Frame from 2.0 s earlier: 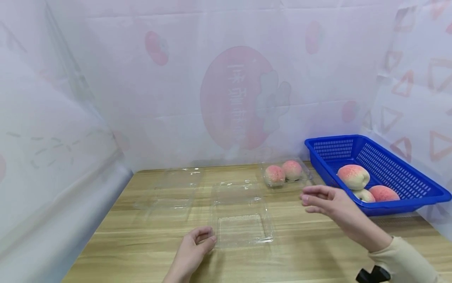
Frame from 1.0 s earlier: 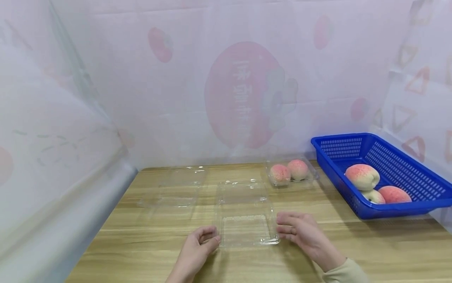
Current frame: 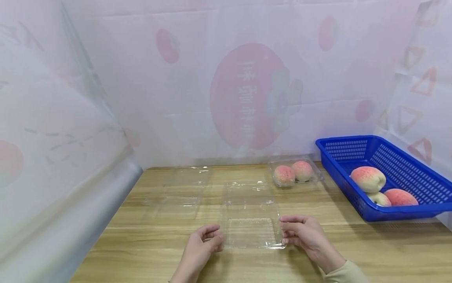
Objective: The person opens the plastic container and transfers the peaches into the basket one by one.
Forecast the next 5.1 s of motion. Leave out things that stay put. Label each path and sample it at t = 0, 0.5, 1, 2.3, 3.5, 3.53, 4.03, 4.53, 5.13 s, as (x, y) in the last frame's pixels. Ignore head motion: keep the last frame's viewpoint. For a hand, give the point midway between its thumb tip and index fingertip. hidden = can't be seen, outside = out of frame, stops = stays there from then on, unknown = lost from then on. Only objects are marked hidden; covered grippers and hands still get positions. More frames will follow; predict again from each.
empty clear plastic clamshell container: (251, 217) (250, 218) (250, 218) (241, 193) (234, 190) stops
left hand: (216, 229) (217, 230) (217, 230) (208, 201) (199, 198) (199, 198) (207, 190) (236, 180) (265, 183)
right hand: (274, 222) (274, 223) (274, 223) (263, 190) (251, 190) (251, 190) (263, 182) (301, 178) (319, 176)

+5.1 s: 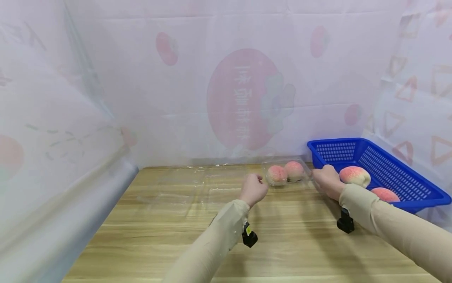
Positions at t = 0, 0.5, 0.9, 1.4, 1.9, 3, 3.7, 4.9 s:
clear plastic container with peaches: (287, 173) (287, 172) (286, 172) (285, 173) (284, 174) (280, 166) (278, 170) (272, 195)
pink and yellow peach: (294, 171) (294, 171) (293, 171) (292, 172) (291, 172) (290, 164) (289, 168) (284, 192)
left hand: (258, 181) (259, 183) (263, 181) (258, 178) (259, 180) (253, 171) (248, 173) (236, 198)
right hand: (309, 175) (309, 176) (307, 177) (303, 179) (303, 181) (300, 176) (298, 177) (297, 204)

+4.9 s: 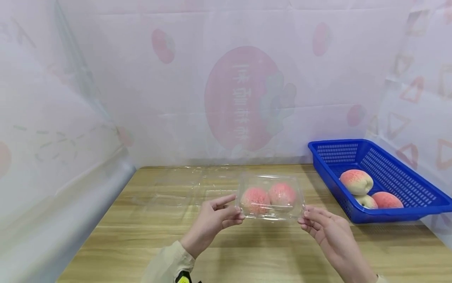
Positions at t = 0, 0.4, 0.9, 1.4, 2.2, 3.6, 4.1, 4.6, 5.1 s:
clear plastic container with peaches: (270, 199) (263, 206) (256, 221) (251, 230) (249, 235) (246, 235) stops
pink and yellow peach: (282, 197) (276, 203) (270, 217) (265, 225) (261, 231) (256, 229) stops
left hand: (232, 201) (223, 210) (215, 226) (213, 239) (212, 245) (198, 226) (211, 232) (214, 237) (214, 237)
right hand: (296, 209) (291, 216) (284, 227) (281, 239) (276, 243) (280, 222) (252, 236) (243, 239) (241, 239)

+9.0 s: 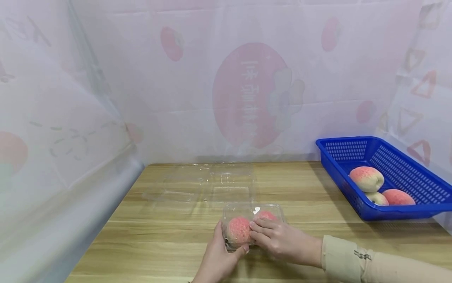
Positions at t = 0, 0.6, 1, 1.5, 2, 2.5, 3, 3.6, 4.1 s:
clear plastic container with peaches: (254, 229) (254, 229) (254, 229) (256, 229) (257, 229) (257, 228) (257, 226) (257, 221) (257, 218)
right hand: (247, 235) (248, 234) (247, 234) (250, 221) (251, 220) (252, 215) (250, 207) (247, 184) (248, 173)

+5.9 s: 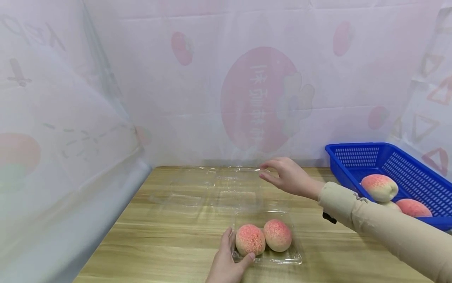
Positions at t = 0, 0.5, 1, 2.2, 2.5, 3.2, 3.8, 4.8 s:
right hand: (254, 172) (267, 189) (285, 211) (271, 227) (269, 229) (265, 232) (265, 232) (270, 224)

